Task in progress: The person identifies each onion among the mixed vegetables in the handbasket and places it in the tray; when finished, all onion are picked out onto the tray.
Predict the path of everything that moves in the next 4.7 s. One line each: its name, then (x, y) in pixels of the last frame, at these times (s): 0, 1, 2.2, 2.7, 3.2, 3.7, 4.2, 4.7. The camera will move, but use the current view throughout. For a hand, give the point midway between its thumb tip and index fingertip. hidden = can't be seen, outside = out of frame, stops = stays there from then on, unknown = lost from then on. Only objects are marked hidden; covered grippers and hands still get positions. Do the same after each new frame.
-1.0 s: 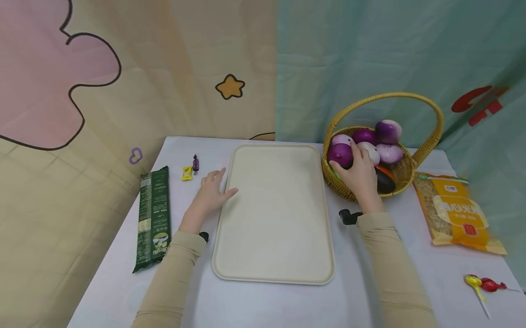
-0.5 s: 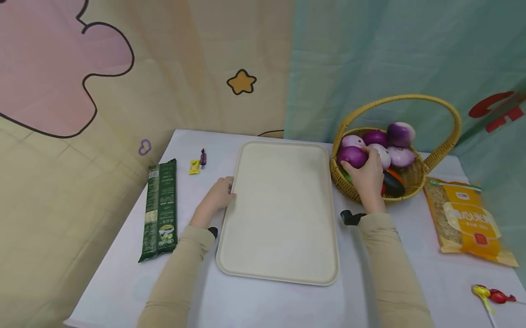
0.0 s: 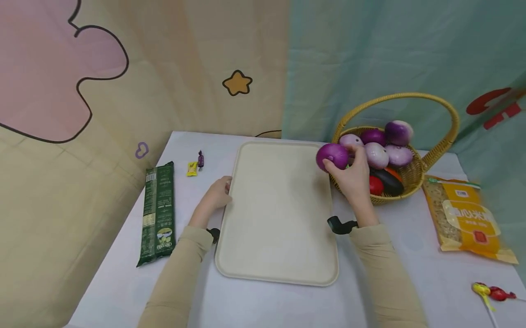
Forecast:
magenta onion: (332, 158) (262, 163) stops
light purple onion: (376, 156) (376, 156) (376, 156) (376, 154) (375, 154) (346, 150) (294, 166) (289, 166)
right hand: (333, 153) (263, 160) (373, 149) (378, 152) (376, 152) (349, 148) (297, 161) (294, 162)

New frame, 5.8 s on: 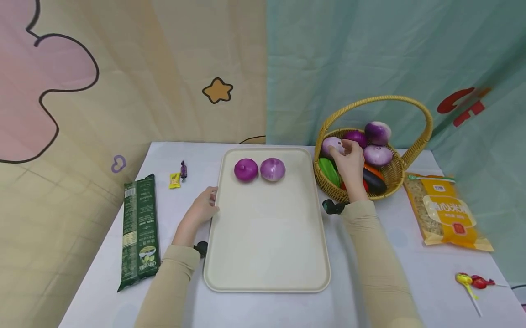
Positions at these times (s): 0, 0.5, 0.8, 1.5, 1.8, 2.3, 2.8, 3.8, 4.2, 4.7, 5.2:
pale white-purple onion: (333, 148) (334, 147) (334, 147) (282, 182) (255, 191) (249, 192) stops
dark purple and white onion: (377, 134) (377, 134) (377, 134) (377, 134) (377, 134) (377, 134) (377, 134) (377, 134) (377, 132) (377, 134) (297, 179)
right hand: (336, 143) (335, 147) (335, 147) (281, 181) (253, 190) (248, 192) (250, 191) (384, 123) (381, 124) (378, 130) (301, 175)

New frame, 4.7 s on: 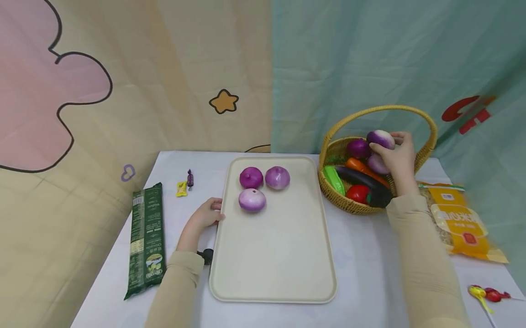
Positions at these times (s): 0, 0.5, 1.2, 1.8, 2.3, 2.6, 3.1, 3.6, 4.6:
dark purple and white onion: (381, 141) (302, 187) (279, 199) (287, 197) stops
pale lilac onion: (378, 163) (378, 163) (378, 163) (378, 163) (378, 163) (378, 163) (379, 158) (334, 184) (254, 231)
right hand: (382, 138) (305, 182) (282, 195) (296, 192) (370, 138) (389, 142) (382, 155) unknown

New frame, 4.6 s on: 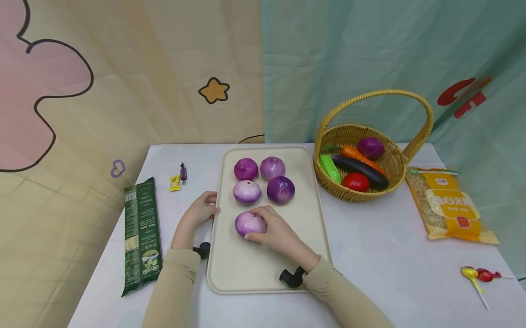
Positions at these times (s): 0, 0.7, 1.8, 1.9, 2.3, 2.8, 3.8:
deep magenta onion: (371, 148) (371, 148) (371, 148) (371, 148) (370, 149) (370, 139) (287, 218)
right hand: (245, 225) (267, 206) (375, 137) (373, 140) (373, 143) (375, 133) (284, 217)

